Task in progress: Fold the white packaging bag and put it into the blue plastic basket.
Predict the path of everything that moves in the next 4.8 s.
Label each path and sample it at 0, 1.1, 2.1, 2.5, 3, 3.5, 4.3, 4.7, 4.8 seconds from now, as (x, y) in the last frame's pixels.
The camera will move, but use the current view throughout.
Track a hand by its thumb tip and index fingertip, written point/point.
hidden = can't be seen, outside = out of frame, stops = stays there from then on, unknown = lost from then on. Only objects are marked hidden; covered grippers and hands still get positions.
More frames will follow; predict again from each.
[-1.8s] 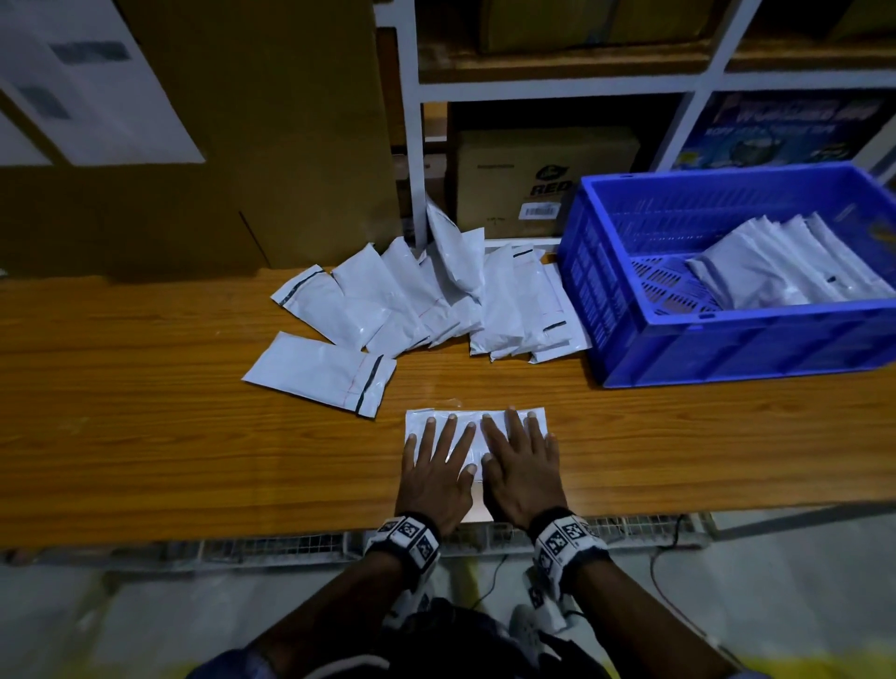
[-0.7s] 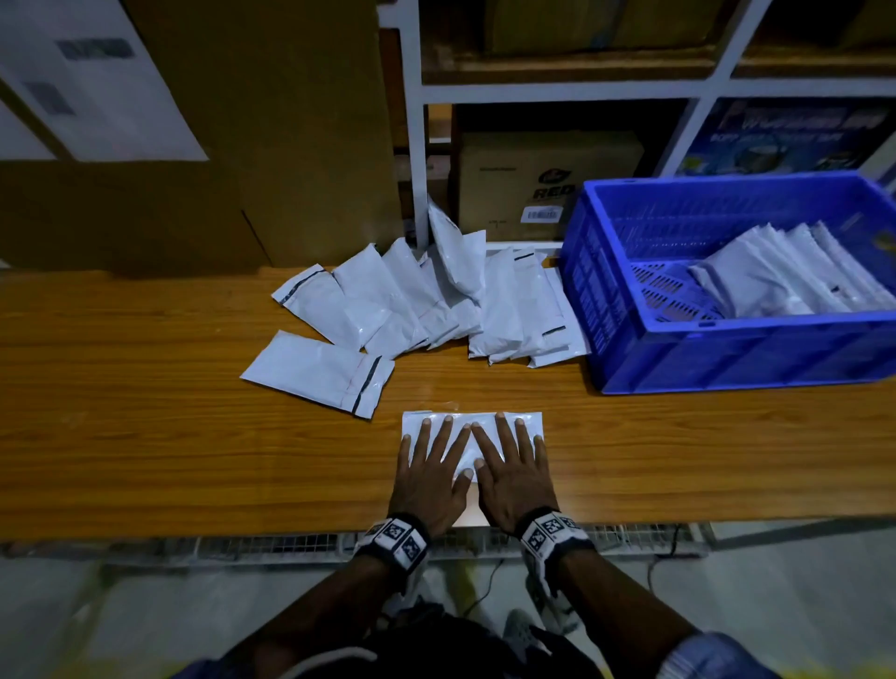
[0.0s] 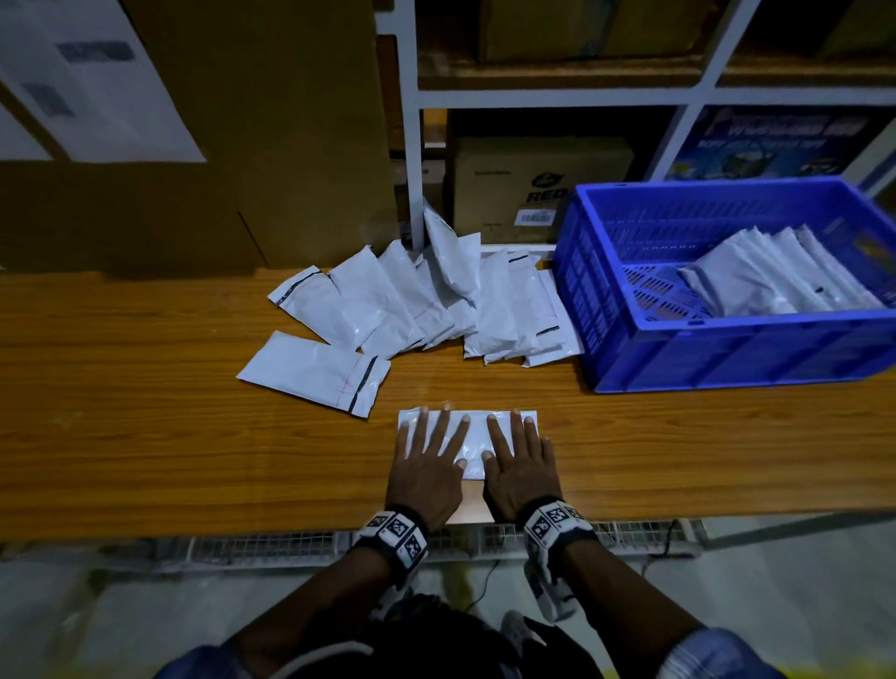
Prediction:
white packaging bag: (469, 444) (468, 444) (466, 442) (463, 446) (468, 420) (475, 449) stops
left hand: (461, 464)/(461, 420) (455, 470)/(453, 426) (457, 464)/(452, 421) (458, 465)/(449, 415) (445, 427)/(446, 401) (462, 482)/(454, 457) (465, 459)/(463, 420) stops
right hand: (490, 451)/(495, 415) (485, 457)/(495, 420) (474, 460)/(476, 417) (484, 475)/(476, 403) (494, 424)/(492, 407) (472, 482)/(475, 428) (484, 459)/(487, 420) stops

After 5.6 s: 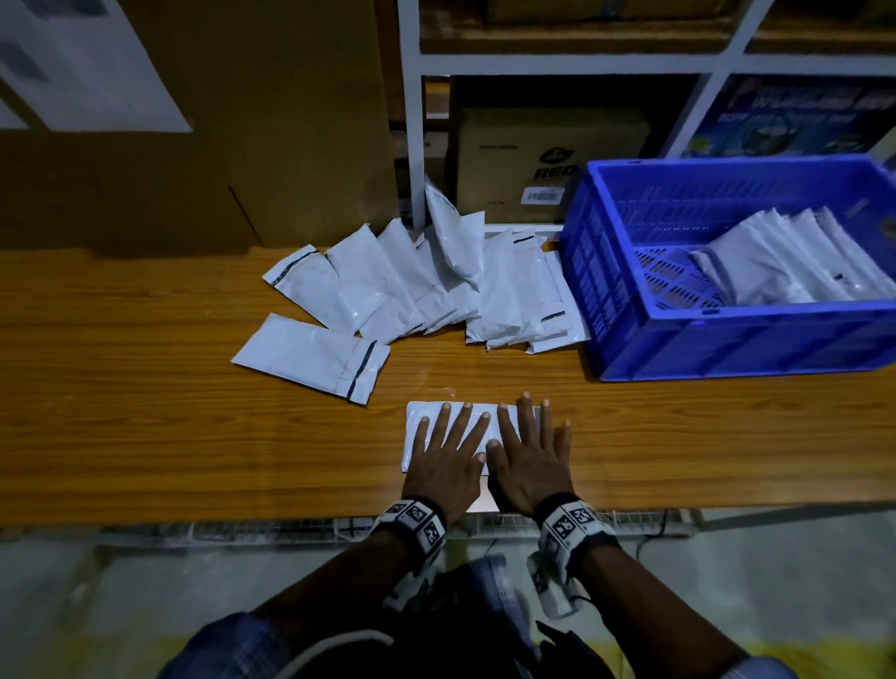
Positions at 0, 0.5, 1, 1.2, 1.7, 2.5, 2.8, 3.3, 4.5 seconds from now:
white packaging bag: (476, 437) (477, 439) (476, 437) (476, 437) (476, 438) (478, 433) (482, 421) (465, 371) (774, 244)
left hand: (476, 459)/(481, 420) (465, 446)/(463, 407) (463, 443)/(461, 405) (464, 445)/(459, 405) (466, 453)/(468, 413) (466, 462)/(470, 415) (467, 436)/(473, 398) (431, 396)/(457, 346) (731, 202)/(732, 215)
right hand: (494, 440)/(503, 402) (480, 448)/(483, 410) (489, 439)/(494, 401) (485, 447)/(488, 408) (486, 449)/(486, 410) (475, 452)/(483, 411) (498, 456)/(483, 398) (503, 395)/(474, 344) (773, 241)/(754, 231)

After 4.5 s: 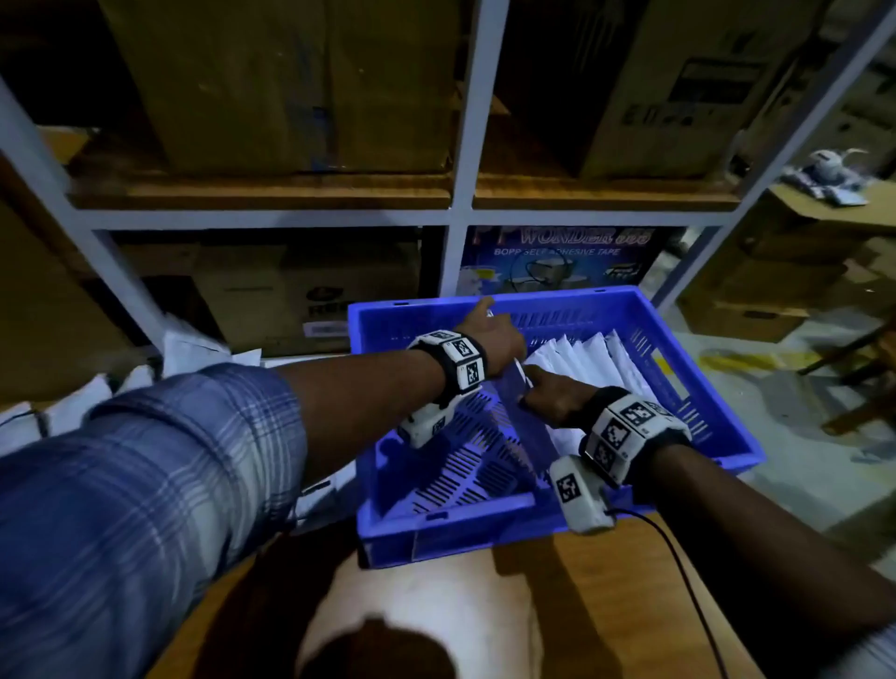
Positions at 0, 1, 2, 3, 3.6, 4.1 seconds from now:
white packaging bag: (524, 406) (548, 412) (549, 416) (507, 423) stops
white packaging bag: (211, 377) (211, 377) (211, 377) (211, 377) (211, 377) (204, 408)
left hand: (496, 348)/(504, 356) (527, 381)/(518, 373) (529, 405)/(507, 393) (183, 549)/(219, 482) (123, 450)/(135, 402) (132, 451)/(144, 386)
right hand: (526, 400)/(517, 381) (521, 405)/(525, 410) (523, 408)/(539, 418) (177, 533)/(217, 466) (141, 433)/(202, 380) (177, 454)/(196, 407)

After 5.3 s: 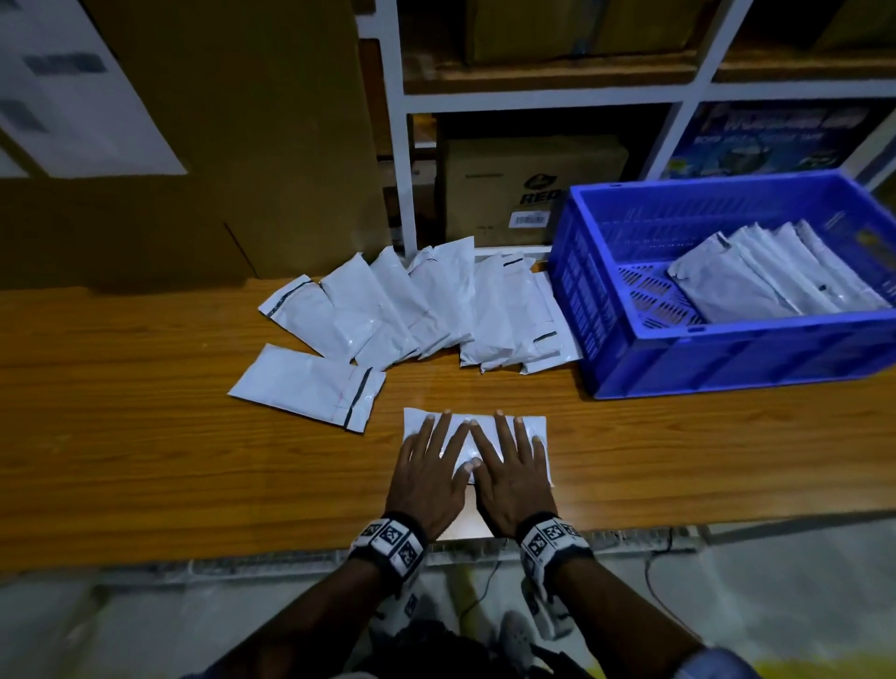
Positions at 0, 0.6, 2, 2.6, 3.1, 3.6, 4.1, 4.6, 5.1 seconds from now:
left hand: (466, 459)/(463, 418) (460, 461)/(459, 420) (466, 450)/(459, 411) (461, 454)/(458, 418) (466, 458)/(458, 420) (461, 456)/(455, 416) (460, 458)/(459, 420) (460, 468)/(452, 426) (457, 447)/(449, 397)
right hand: (480, 460)/(479, 421) (479, 449)/(478, 410) (480, 453)/(479, 416) (478, 457)/(477, 420) (479, 456)/(476, 419) (476, 458)/(474, 420) (477, 454)/(474, 417) (478, 460)/(478, 405) (501, 433)/(490, 407)

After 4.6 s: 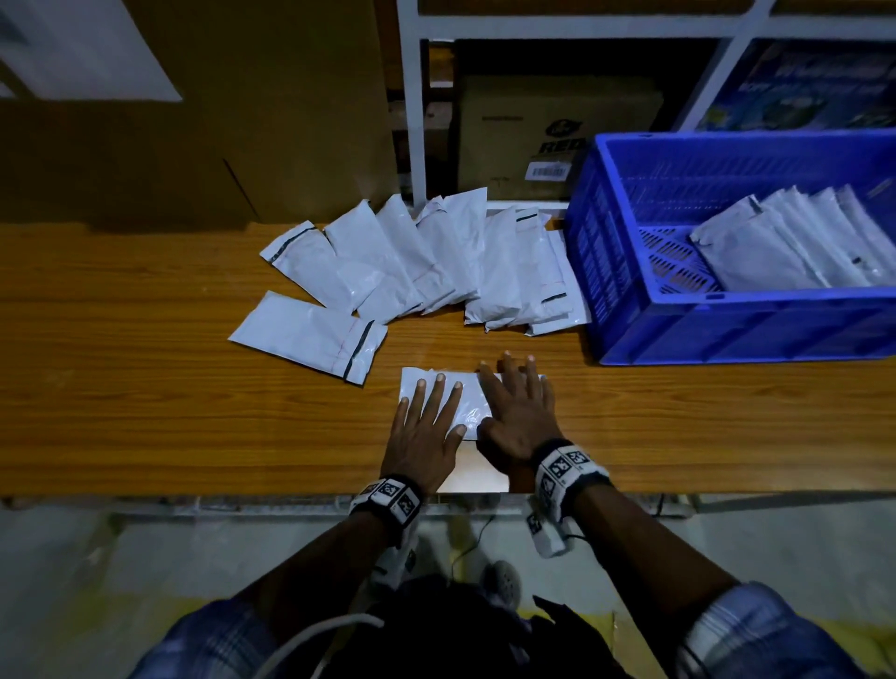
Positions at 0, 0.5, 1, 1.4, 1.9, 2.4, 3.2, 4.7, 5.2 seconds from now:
left hand: (460, 425)/(455, 383) (459, 405)/(453, 354) (444, 453)/(453, 426) (464, 423)/(462, 377) (463, 420)/(461, 382) (467, 422)/(462, 381) (472, 418)/(468, 379) (460, 421)/(454, 382) (475, 444)/(466, 389)
right hand: (479, 418)/(483, 364) (504, 394)/(495, 367) (480, 454)/(485, 391) (477, 425)/(484, 387) (482, 414)/(483, 376) (482, 416)/(481, 376) (480, 419)/(485, 380) (482, 425)/(491, 384) (482, 425)/(492, 383)

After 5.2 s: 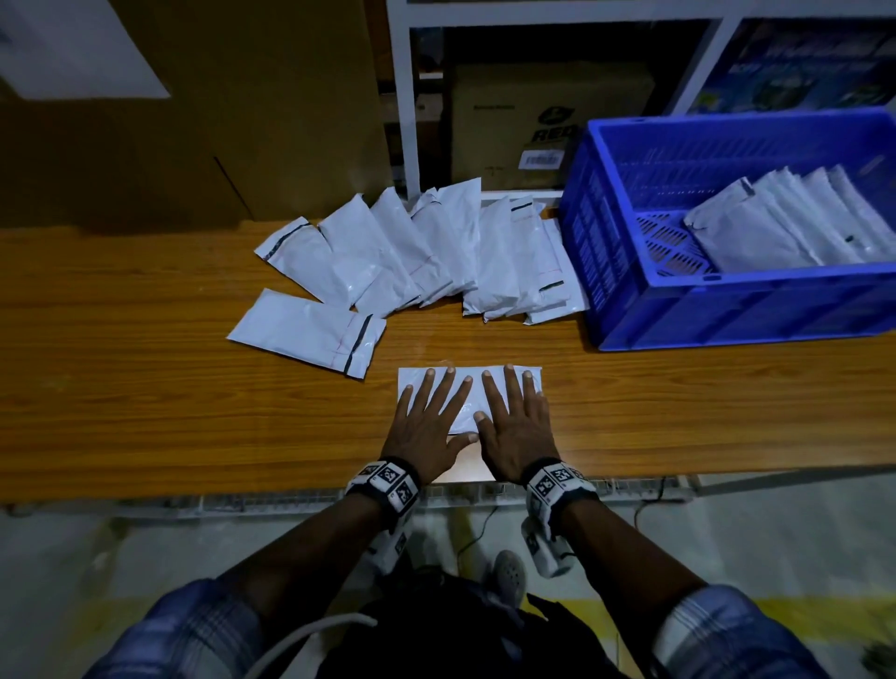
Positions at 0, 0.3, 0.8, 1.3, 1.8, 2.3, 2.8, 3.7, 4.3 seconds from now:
white packaging bag: (470, 399) (472, 397) (473, 369) (512, 247) (756, 138) (768, 229) (759, 236) (761, 249) (785, 226)
left hand: (475, 433)/(464, 379) (471, 421)/(467, 372) (444, 400)/(468, 340) (482, 276)/(512, 215) (706, 145)/(735, 132) (731, 195)/(735, 202) (724, 214)/(741, 211) (711, 241)/(703, 238) (745, 210)/(718, 209)
right hand: (481, 415)/(490, 373) (470, 425)/(488, 371) (507, 380)/(477, 338) (548, 277)/(527, 212) (763, 187)/(762, 133) (762, 210)/(754, 213) (734, 226)/(720, 230) (758, 239)/(723, 244) (760, 204)/(750, 218)

